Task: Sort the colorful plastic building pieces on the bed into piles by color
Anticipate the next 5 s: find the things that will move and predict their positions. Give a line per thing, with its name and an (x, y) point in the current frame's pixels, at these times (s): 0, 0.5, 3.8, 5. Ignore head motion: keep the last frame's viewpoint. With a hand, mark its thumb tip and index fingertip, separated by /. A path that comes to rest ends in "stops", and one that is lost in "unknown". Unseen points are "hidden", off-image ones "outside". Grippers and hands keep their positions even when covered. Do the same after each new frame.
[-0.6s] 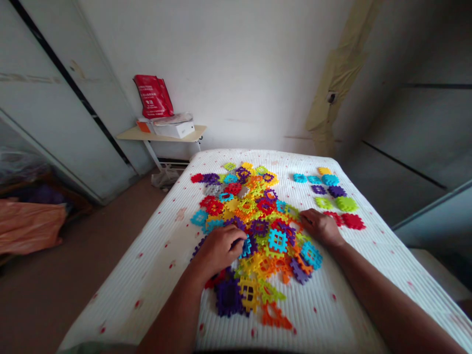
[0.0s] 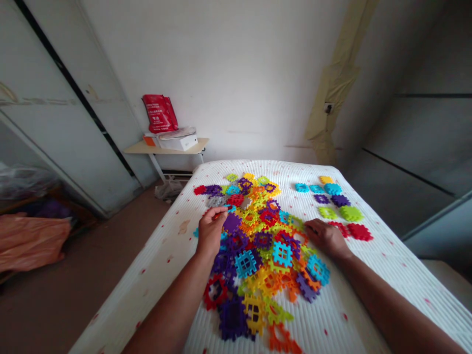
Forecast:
solid purple square piece: (232, 223) (242, 231) (343, 199) (343, 199)
left hand: (227, 212)/(227, 209) (238, 219)/(234, 215) unknown
right hand: (308, 227)/(304, 227) (248, 246)/(253, 222) (336, 192)/(333, 182) (300, 226)/(296, 228)

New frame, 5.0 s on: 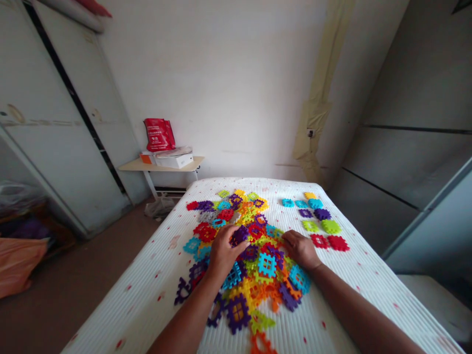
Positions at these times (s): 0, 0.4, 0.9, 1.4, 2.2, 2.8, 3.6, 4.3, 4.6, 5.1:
solid purple square piece: (240, 235) (232, 225) (248, 242) (248, 243) (251, 230) (253, 234) (260, 247) (323, 201) (322, 210) (321, 210)
left hand: (245, 241)/(240, 229) (237, 228)/(236, 227) (232, 231)/(236, 227) (248, 250)/(248, 234) (251, 237)/(247, 224) (252, 239)/(248, 225) (258, 249)/(242, 218) (249, 239)/(235, 218) stops
right hand: (284, 240)/(282, 242) (284, 240)/(282, 242) (284, 240)/(282, 243) (283, 239)/(282, 244) (283, 239)/(283, 244) (283, 239)/(282, 244) (261, 262)/(253, 238) (323, 208)/(319, 196) (327, 215)/(322, 206) (326, 216)/(318, 207)

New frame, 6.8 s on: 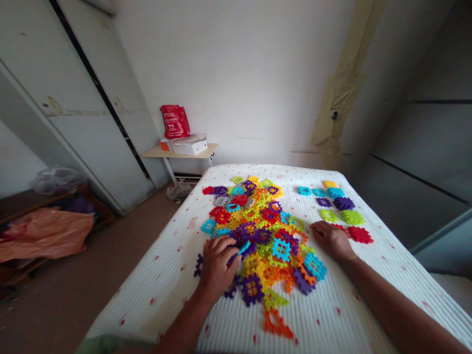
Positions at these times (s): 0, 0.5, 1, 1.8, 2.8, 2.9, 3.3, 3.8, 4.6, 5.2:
solid purple square piece: hidden (249, 258) (249, 258) (252, 224) (324, 194) (341, 192) (341, 199) (342, 199) stops
light blue window piece: (244, 247) (238, 244) (238, 245) (238, 245) (238, 245) (238, 245) (238, 245) (238, 245) (235, 249) (261, 224)
left hand: (238, 255)/(240, 254) (238, 262)/(245, 257) (238, 263)/(249, 257) (246, 226)/(245, 228) (258, 220)/(255, 216) (238, 217)/(235, 215) (208, 225)/(205, 220) (214, 225)/(215, 224) (231, 247)/(229, 245) (252, 224)/(245, 211)
right hand: (315, 230)/(310, 230) (314, 230)/(310, 230) (314, 230)/(310, 231) (315, 230)/(310, 232) (324, 206)/(318, 190) (342, 200)/(336, 186) (348, 206)/(340, 196) unknown

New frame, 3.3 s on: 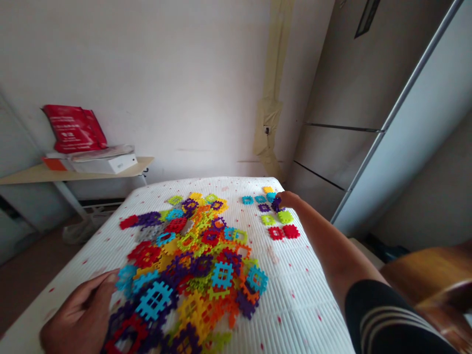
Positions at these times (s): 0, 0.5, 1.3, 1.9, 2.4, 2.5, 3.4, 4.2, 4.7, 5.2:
light blue window piece: (156, 300) (156, 300) (151, 308) (182, 263) (202, 252) (202, 252) (257, 196) stops
light blue window piece: (222, 274) (222, 274) (222, 274) (222, 274) (222, 274) (222, 274) (222, 274) (222, 274) (222, 273) (215, 260)
left hand: (113, 281)/(111, 274) (124, 279)/(128, 275) (155, 300)/(154, 297) (179, 260)/(174, 244) (202, 249)/(192, 230) (203, 249)/(191, 230) (156, 244)/(141, 234) (194, 262)/(196, 251) (220, 281)/(220, 264) (209, 261)/(205, 241)

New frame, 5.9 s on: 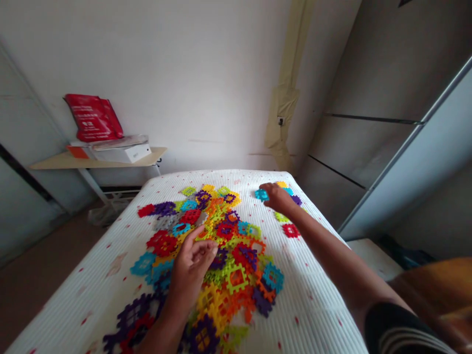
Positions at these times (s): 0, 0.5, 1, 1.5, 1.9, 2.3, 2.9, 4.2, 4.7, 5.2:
light blue window piece: (262, 195) (273, 192) (273, 194) (273, 194) (273, 194) (273, 194) (273, 194) (273, 194) hidden hidden
light blue window piece: (144, 264) (144, 264) (144, 264) (144, 264) (143, 263) (138, 254) (150, 250) (275, 187) (272, 192) (273, 193)
left hand: (217, 246)/(204, 227) (208, 246)/(197, 231) (198, 245)/(191, 231) (135, 262)/(138, 256) (147, 270)/(147, 265) (141, 259)/(135, 254) (140, 256)/(142, 259) (194, 246)/(196, 242) (192, 247)/(192, 243) (200, 254)/(201, 248)
right hand: (266, 205)/(258, 192) (279, 198)/(271, 189) (278, 198)/(270, 188) (272, 230)/(266, 227) (268, 244)/(265, 244) (268, 241)/(266, 244) (268, 241)/(265, 244) (277, 193)/(273, 183) (277, 197)/(270, 189) (272, 197)/(264, 186)

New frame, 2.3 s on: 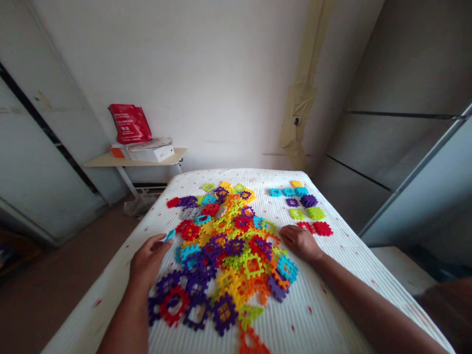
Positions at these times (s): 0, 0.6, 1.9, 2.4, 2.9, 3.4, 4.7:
light blue window piece: (170, 236) (182, 232) (289, 185) (287, 190) stops
light blue window piece: (287, 268) (287, 268) (287, 268) (287, 268) (287, 268) hidden (253, 231)
left hand: (173, 240)/(167, 237) (175, 236)/(175, 239) (217, 232)/(217, 230) (215, 233)/(214, 231) (221, 239)/(222, 235) (301, 282)/(296, 277) (248, 235)/(247, 235)
right hand: (282, 234)/(280, 238) (283, 235)/(279, 238) (292, 191)/(287, 181) (292, 195)/(284, 187) (286, 194)/(278, 183) (290, 245)/(285, 245) (251, 244)/(247, 223)

